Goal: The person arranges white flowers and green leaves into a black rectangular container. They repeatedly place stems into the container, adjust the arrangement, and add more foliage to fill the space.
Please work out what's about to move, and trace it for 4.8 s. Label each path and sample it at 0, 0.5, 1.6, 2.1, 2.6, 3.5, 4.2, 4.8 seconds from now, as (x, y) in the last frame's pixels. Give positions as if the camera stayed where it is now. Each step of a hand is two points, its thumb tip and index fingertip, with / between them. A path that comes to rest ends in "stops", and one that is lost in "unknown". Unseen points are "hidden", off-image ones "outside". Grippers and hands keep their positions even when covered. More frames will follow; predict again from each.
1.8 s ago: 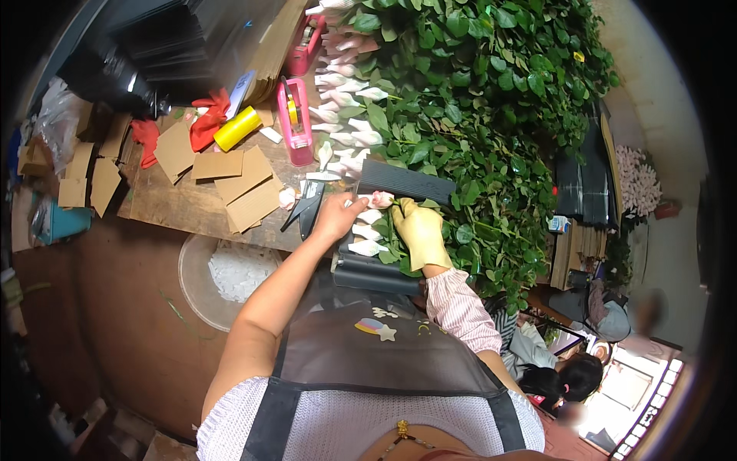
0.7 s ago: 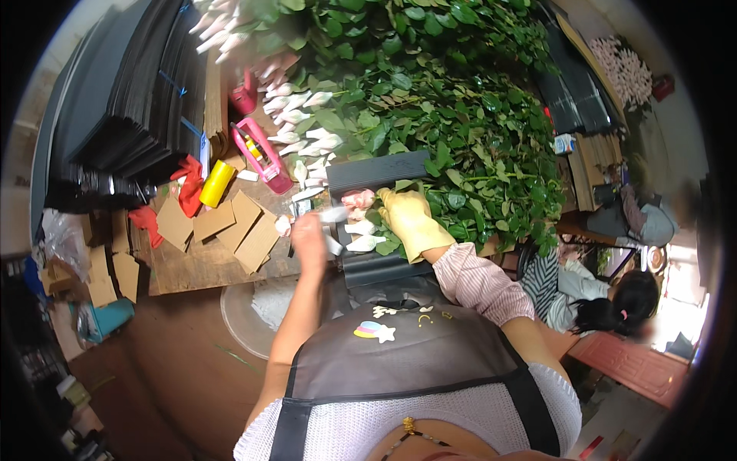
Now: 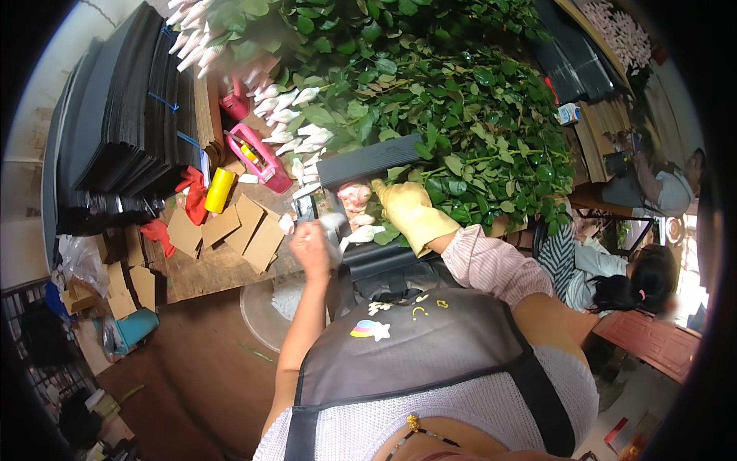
left hand: (317, 222)/(323, 232) (364, 241)/(349, 247) (379, 243)/(344, 200) (373, 233)/(343, 198) (370, 232)/(351, 205) (365, 213)/(340, 191) (355, 207)/(344, 204) (359, 207)/(343, 204)
right hand: (389, 207)/(379, 181) (394, 230)/(392, 224) (393, 232)/(391, 224) (380, 223)/(378, 217) (378, 209)/(375, 205) (376, 199)/(374, 194) (363, 194)/(364, 192) (375, 235)/(383, 224)

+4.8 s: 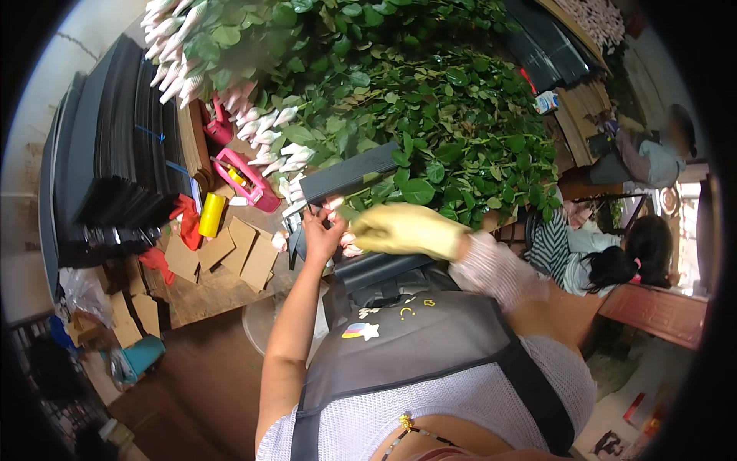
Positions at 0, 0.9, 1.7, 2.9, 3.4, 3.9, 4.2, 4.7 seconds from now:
black corrugated wrapping sheet: (363, 210) (367, 212) (368, 218) (365, 190) (373, 185) (374, 204) stops
brown cardboard piece: (259, 262) (259, 262) (259, 262) (251, 271) (254, 264) (362, 220) (352, 223) (353, 223)
left hand: (348, 218)/(332, 217) (336, 219)/(328, 205) (292, 208)/(282, 185) (376, 216)/(374, 191) (387, 219)/(382, 188) (370, 229)/(372, 204) (345, 235)/(345, 212) (348, 245)/(348, 235)
right hand: (363, 245)/(370, 233) (379, 235)/(386, 226) (380, 227)/(379, 209) (273, 275)/(268, 265) (271, 236)/(269, 230) (377, 224)/(391, 231) (366, 227)/(382, 238) (383, 181)/(383, 180)

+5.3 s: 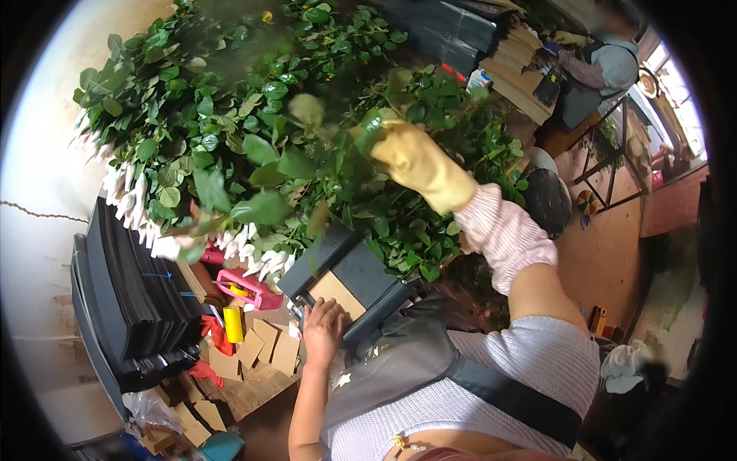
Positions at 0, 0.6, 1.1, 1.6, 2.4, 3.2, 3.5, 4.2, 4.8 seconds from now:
leafy pale pink rose: (317, 173) (411, 260) (398, 285) (398, 285) (398, 285) hidden hidden hidden hidden
leafy pale pink rose: hidden hidden hidden (315, 200) (294, 223) (414, 227) (401, 251) hidden hidden
leafy pale pink rose: hidden hidden hidden hidden hidden hidden hidden (290, 194) (396, 235)
left hand: (340, 314)/(337, 304) (356, 322)/(348, 311) (352, 327)/(348, 318) (351, 325)/(347, 316) (354, 319)/(342, 307) (348, 332)/(331, 300) (353, 324)/(341, 303) (349, 310)/(344, 302) (349, 312)/(331, 292)
right hand: (374, 157)/(373, 157) (460, 229)/(446, 225) (311, 170)/(316, 168) (356, 183)/(347, 170) (336, 204)/(323, 202) (408, 238)/(405, 240) (415, 252)/(407, 244) (320, 183)/(300, 186) (435, 213)/(422, 212)

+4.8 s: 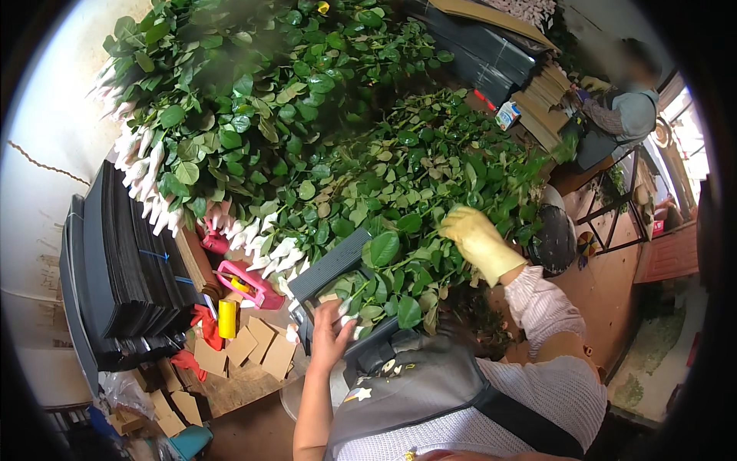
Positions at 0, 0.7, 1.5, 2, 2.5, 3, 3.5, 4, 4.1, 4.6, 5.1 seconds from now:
leafy pale pink rose: hidden (371, 202) (406, 232) (411, 246) hidden hidden hidden hidden hidden hidden hidden
leafy pale pink rose: hidden hidden hidden hidden (352, 198) (403, 242) (389, 247) (396, 244) (396, 244) (396, 242) (392, 250)
white mesh bud sleeve: hidden hidden hidden hidden (246, 327) (337, 304) (336, 285) (295, 308) hidden hidden hidden
left hand: (355, 323)/(339, 300) (347, 308)/(340, 306) (343, 309)/(314, 294) (343, 314)/(329, 298) (345, 311)/(324, 296) (352, 307)/(330, 287) (349, 299)/(333, 290) (293, 315)/(299, 319) (301, 311)/(299, 313) (327, 309)/(322, 314) (341, 312)/(330, 318)
right hand: (455, 235)/(443, 233) (396, 191)/(396, 190) (433, 218)/(415, 216) (410, 217)/(402, 207) (397, 173)/(374, 168) (443, 218)/(416, 206) (358, 280)/(355, 268) (363, 278)/(358, 266) (362, 280)/(357, 265) (365, 278)/(359, 266) (360, 291)/(357, 272)

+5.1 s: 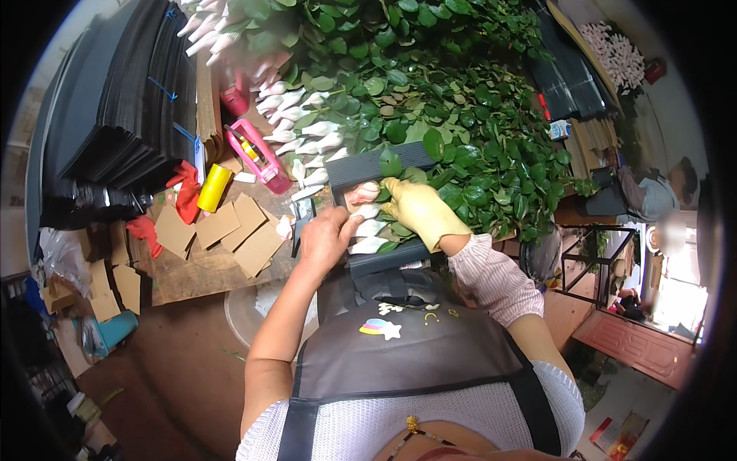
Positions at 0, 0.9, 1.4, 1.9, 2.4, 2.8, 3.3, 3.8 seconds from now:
white mesh bud sleeve: (367, 245) (367, 245) (368, 244) (322, 256) hidden hidden hidden hidden
left hand: (362, 219)/(344, 222) (354, 236)/(348, 248) (350, 246)/(333, 245) (314, 261)/(307, 269) (375, 243)/(341, 203) (376, 249)/(352, 203) (375, 233)/(355, 206) (372, 221)/(360, 210)
right hand: (385, 206)/(390, 186) (395, 210)/(382, 182) (395, 245)/(396, 235) (400, 237)/(396, 233) (396, 237)/(393, 234) (395, 236)/(388, 226) (381, 222)/(385, 213) (382, 205)/(386, 195)

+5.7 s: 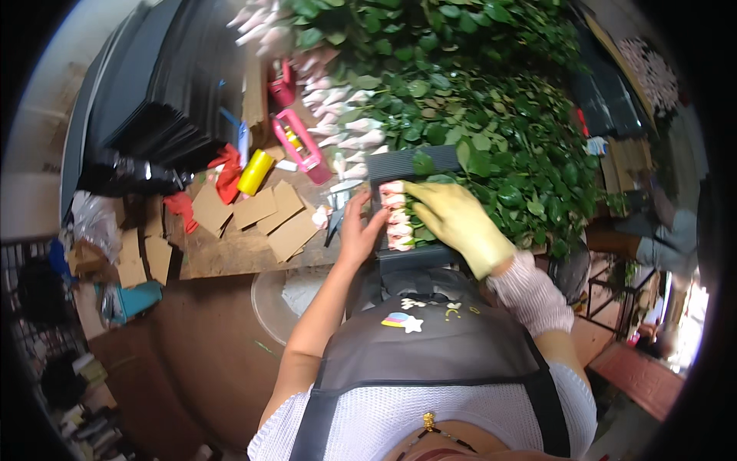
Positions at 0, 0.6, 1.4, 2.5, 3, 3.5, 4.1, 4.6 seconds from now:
brown cardboard piece: (254, 207) (270, 200) (416, 211) hidden (397, 190) hidden hidden hidden
black stapler: (341, 212) (341, 212) (341, 212) (341, 212) (341, 212) (341, 212) (346, 211) (364, 224)
left hand: (381, 211)/(368, 197) (287, 214)/(280, 188) (366, 211)/(360, 195) (401, 207)/(397, 189) (404, 246)/(415, 221) (411, 234)/(413, 221) (356, 233)/(328, 206) (358, 245)/(359, 221)
right hand: (418, 207)/(411, 191) (434, 234)/(427, 214) (436, 203)/(433, 212) (422, 226)/(419, 203) (413, 188)/(414, 182) (415, 203)/(410, 193) (434, 221)/(415, 196) (433, 221)/(416, 195)

